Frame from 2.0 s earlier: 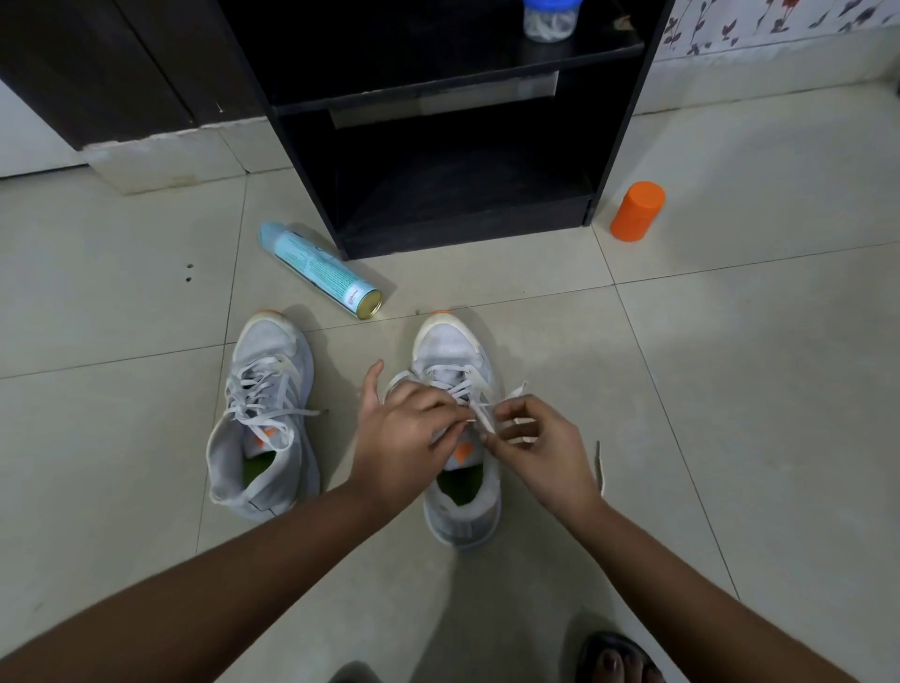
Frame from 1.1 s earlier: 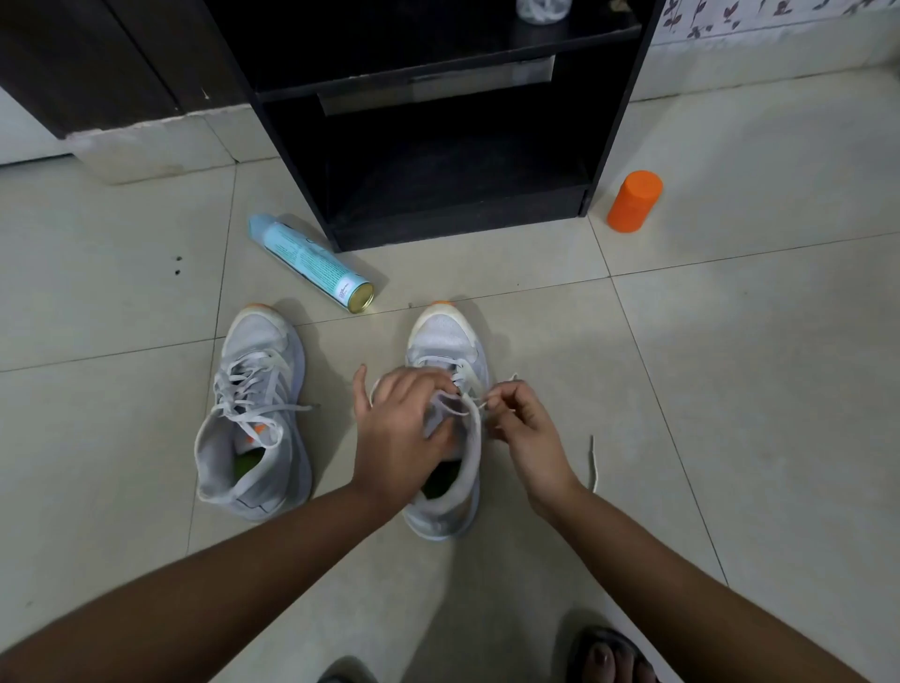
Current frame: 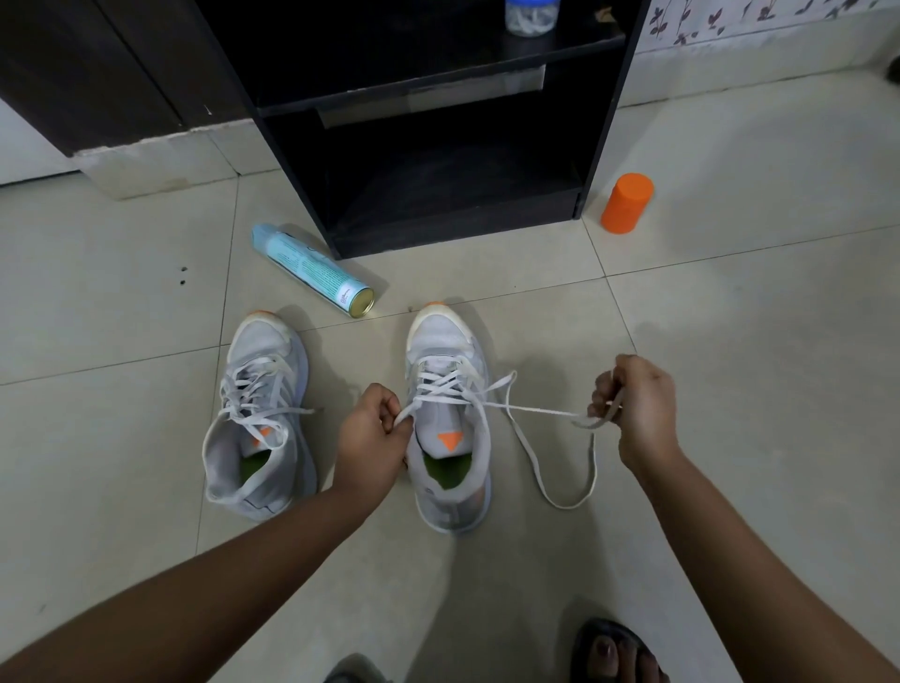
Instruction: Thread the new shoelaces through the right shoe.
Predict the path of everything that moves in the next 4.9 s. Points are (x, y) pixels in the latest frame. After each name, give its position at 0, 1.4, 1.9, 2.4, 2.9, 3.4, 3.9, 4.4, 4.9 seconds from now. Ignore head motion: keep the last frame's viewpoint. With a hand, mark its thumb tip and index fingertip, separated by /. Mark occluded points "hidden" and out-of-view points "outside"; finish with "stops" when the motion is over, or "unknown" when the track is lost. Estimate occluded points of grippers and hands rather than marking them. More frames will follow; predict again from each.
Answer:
white shoelace: (506, 406) (513, 383) (523, 405) (466, 394) (442, 403) (434, 406) (429, 398) (444, 392) (441, 392)
left hand: (400, 418)/(396, 420) (479, 387)/(495, 379) (467, 452)/(469, 456) (417, 410)/(405, 395) (400, 411)/(411, 406) (392, 406)/(410, 405) (373, 397)/(379, 398) (404, 407)/(419, 396) (396, 409)/(408, 398)
right hand: (615, 365)/(615, 385) (556, 333)/(540, 338) (594, 330)/(585, 325) (490, 376)/(483, 374) (428, 412)/(426, 415) (420, 407)/(423, 416) (445, 433)/(445, 367) (470, 426)/(491, 411) (470, 428)/(473, 405)

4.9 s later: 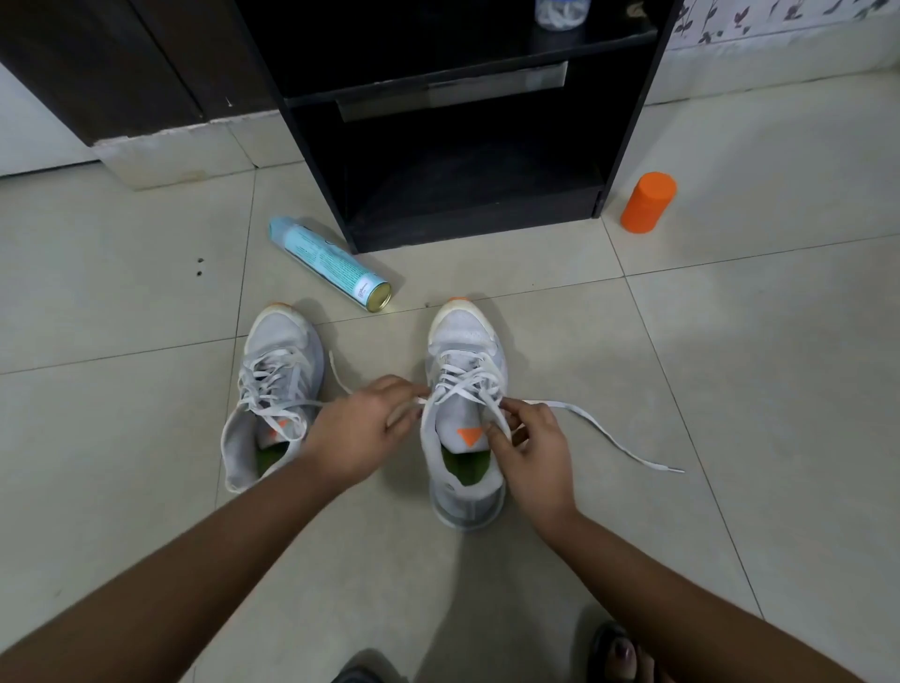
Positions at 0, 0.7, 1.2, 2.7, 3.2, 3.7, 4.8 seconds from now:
white shoelace: (461, 387) (466, 387) (466, 386) (463, 362) (450, 346) (461, 376) (454, 380)
left hand: (416, 404)/(428, 393) (425, 409)/(440, 401) (421, 403)/(434, 403) (358, 69)/(411, 67) outside (359, 238)/(367, 231) (443, 367)/(447, 366)
right hand: (490, 424)/(493, 401) (499, 400)/(490, 400) (515, 390)/(512, 395) (533, 37)/(475, 50) (453, 4)/outside (491, 233)/(480, 240) (461, 395)/(447, 392)

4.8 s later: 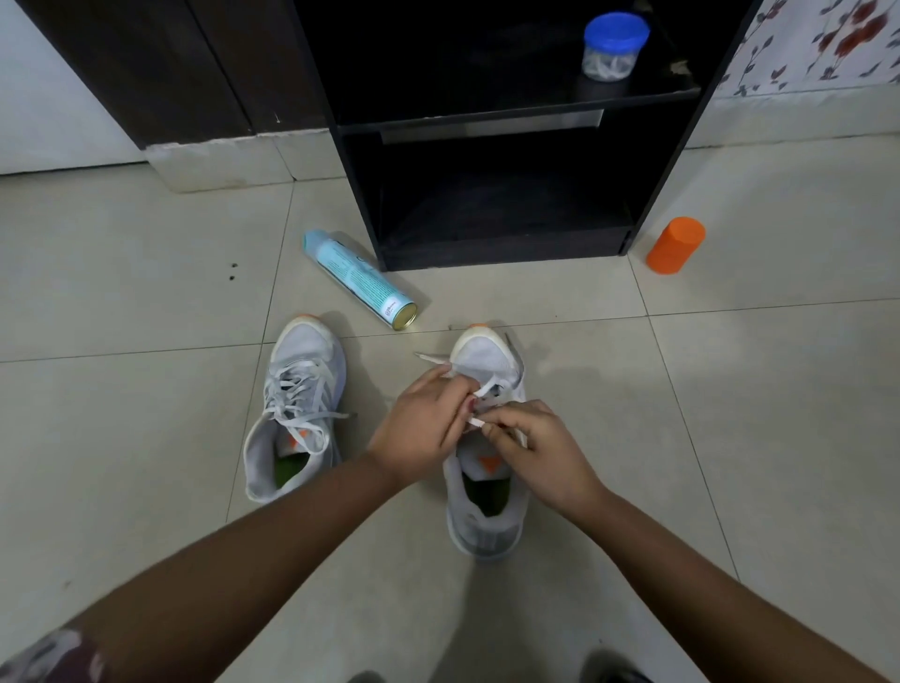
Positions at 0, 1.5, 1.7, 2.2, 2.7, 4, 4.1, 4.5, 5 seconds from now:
white shoelace: (478, 408) (485, 416) (485, 417) (486, 420) (490, 422) (495, 413) (483, 414) (490, 419) (489, 425)
left hand: (469, 395)/(471, 393) (455, 423)/(460, 418) (452, 419)/(451, 421) (439, 397)/(443, 420) (468, 382)/(486, 394) (482, 410)/(478, 406) (485, 413)/(473, 409) (449, 409)/(449, 410) (443, 413)/(430, 411)
right hand: (485, 424)/(470, 420) (508, 428)/(511, 428) (510, 431)/(521, 432) (534, 390)/(521, 417) (513, 382)/(487, 382) (503, 375)/(510, 406) (489, 402)/(493, 434) (539, 417)/(538, 428) (539, 428)/(539, 447)

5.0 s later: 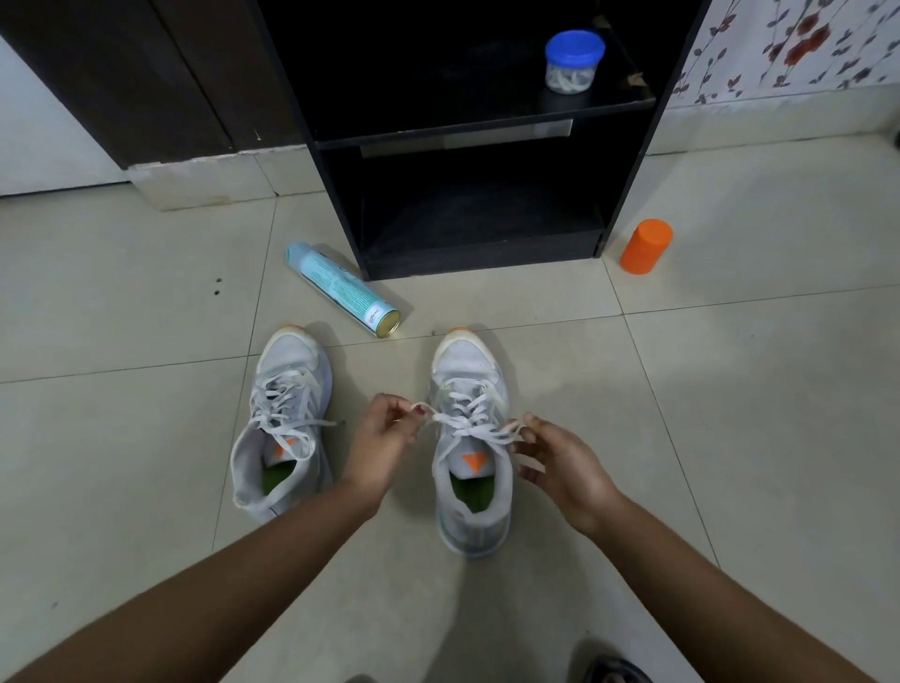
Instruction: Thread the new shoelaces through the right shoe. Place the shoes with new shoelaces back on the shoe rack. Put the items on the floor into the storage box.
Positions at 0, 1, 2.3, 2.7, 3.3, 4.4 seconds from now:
white sneaker (right foot): (471, 442) (452, 427) (542, 139) outside outside outside
white sneaker (left foot): (283, 425) (297, 434) (348, 128) outside outside outside
white shoelace: (471, 424) (451, 392) (538, 120) outside outside hidden
light blue spray can: (343, 289) (343, 289) (343, 289) (343, 289) (343, 289) (342, 266)
left hand: (426, 415)/(414, 413) (311, 511)/(318, 473) (381, 349)/(324, 345) outside outside (338, 283)/(330, 269)
right hand: (519, 424)/(519, 442) (484, 438)/(487, 416) (561, 334)/(595, 318) outside outside (385, 291)/(396, 257)

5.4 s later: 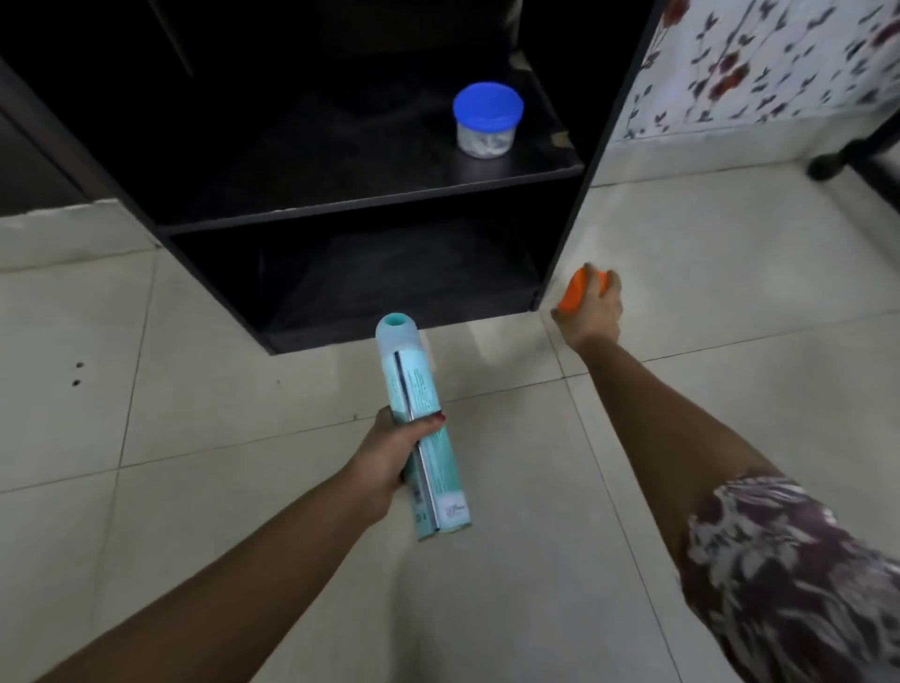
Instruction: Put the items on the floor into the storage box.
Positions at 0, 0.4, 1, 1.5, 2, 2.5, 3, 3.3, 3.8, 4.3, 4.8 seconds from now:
light blue spray can: (422, 427) (421, 449) hidden hidden hidden hidden hidden hidden hidden hidden hidden
orange cylindrical container: (581, 290) (597, 392) hidden hidden hidden hidden hidden hidden hidden hidden hidden
left hand: (444, 419)/(435, 406) (461, 436)/(429, 410) unknown
right hand: (558, 311)/(586, 271) (585, 382)/(628, 357) unknown

